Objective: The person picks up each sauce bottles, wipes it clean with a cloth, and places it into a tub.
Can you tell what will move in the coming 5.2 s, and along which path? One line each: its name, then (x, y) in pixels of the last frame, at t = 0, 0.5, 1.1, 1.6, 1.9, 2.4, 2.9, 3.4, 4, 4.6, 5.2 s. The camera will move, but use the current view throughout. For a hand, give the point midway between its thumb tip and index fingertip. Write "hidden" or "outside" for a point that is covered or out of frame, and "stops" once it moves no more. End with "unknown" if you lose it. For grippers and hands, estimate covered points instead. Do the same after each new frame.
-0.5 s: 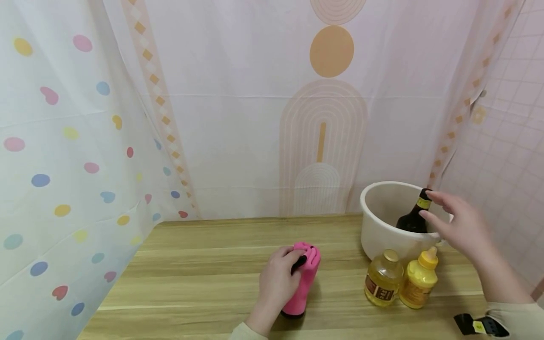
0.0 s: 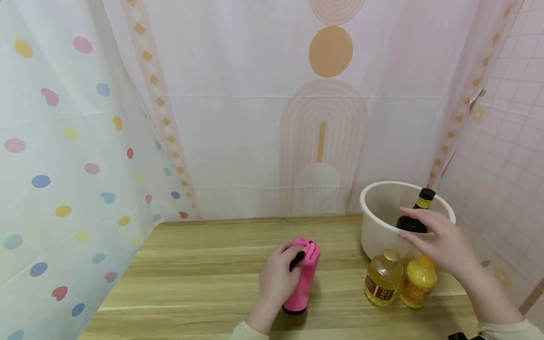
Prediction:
pink cloth with black trim: (303, 275) (303, 271) (303, 274) (301, 274) (296, 273) (279, 264) (268, 261) (266, 260) (267, 263) (267, 263) (276, 253)
clear yellow oil bottle with gold cap: (383, 279) (383, 279) (383, 278) (380, 277) (363, 275) (330, 266) (312, 262) (301, 256) stops
left hand: (289, 255) (289, 253) (290, 255) (287, 255) (282, 252) (264, 243) (251, 241) (249, 241) (249, 241) (252, 241) (259, 232)
right hand: (386, 223) (373, 246) (363, 259) (363, 259) (347, 252) (315, 245) (295, 241) (281, 238) (288, 234) stops

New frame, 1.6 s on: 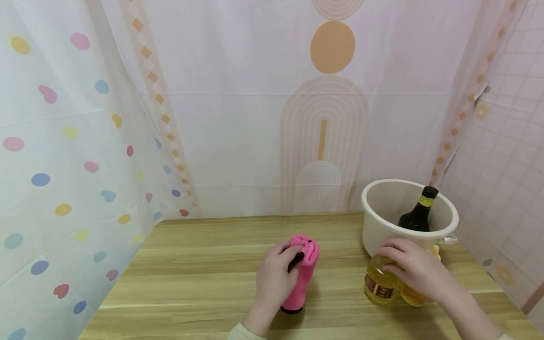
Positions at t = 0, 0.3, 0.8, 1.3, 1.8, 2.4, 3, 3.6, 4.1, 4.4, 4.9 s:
pink cloth with black trim: (302, 273) (296, 271) (280, 263) (269, 260) (266, 259) (267, 261) (268, 261) (277, 252) (287, 249) (288, 251) (285, 256)
clear yellow oil bottle with gold cap: (382, 277) (364, 274) (331, 265) (313, 261) (301, 255) stops
left hand: (288, 254) (283, 251) (265, 242) (251, 239) (250, 239) (250, 240) (252, 240) (259, 231) (273, 228) (274, 232) (273, 235)
right hand: (364, 258) (348, 251) (316, 243) (296, 240) (281, 237) (289, 233) stops

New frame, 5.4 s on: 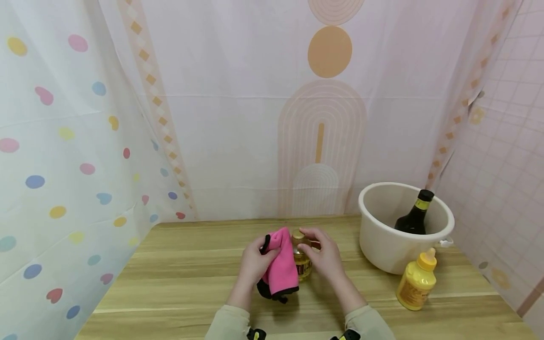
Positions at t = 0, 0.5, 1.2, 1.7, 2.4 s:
pink cloth with black trim: (281, 264) (280, 267) (277, 275) (270, 273) (279, 246)
left hand: (267, 244) (265, 246) (265, 256) (261, 248) (265, 223)

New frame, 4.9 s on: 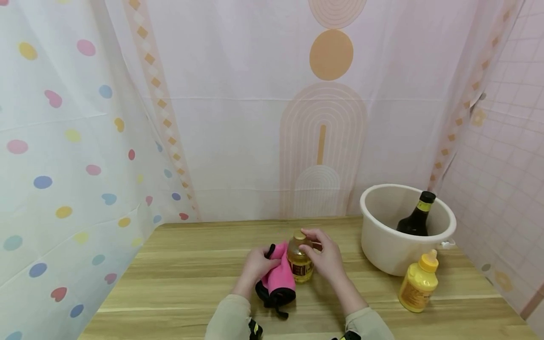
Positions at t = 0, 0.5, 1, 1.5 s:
pink cloth with black trim: (279, 276) (278, 278) (270, 263) (273, 254)
left hand: (267, 257) (265, 259) (256, 242) (259, 232)

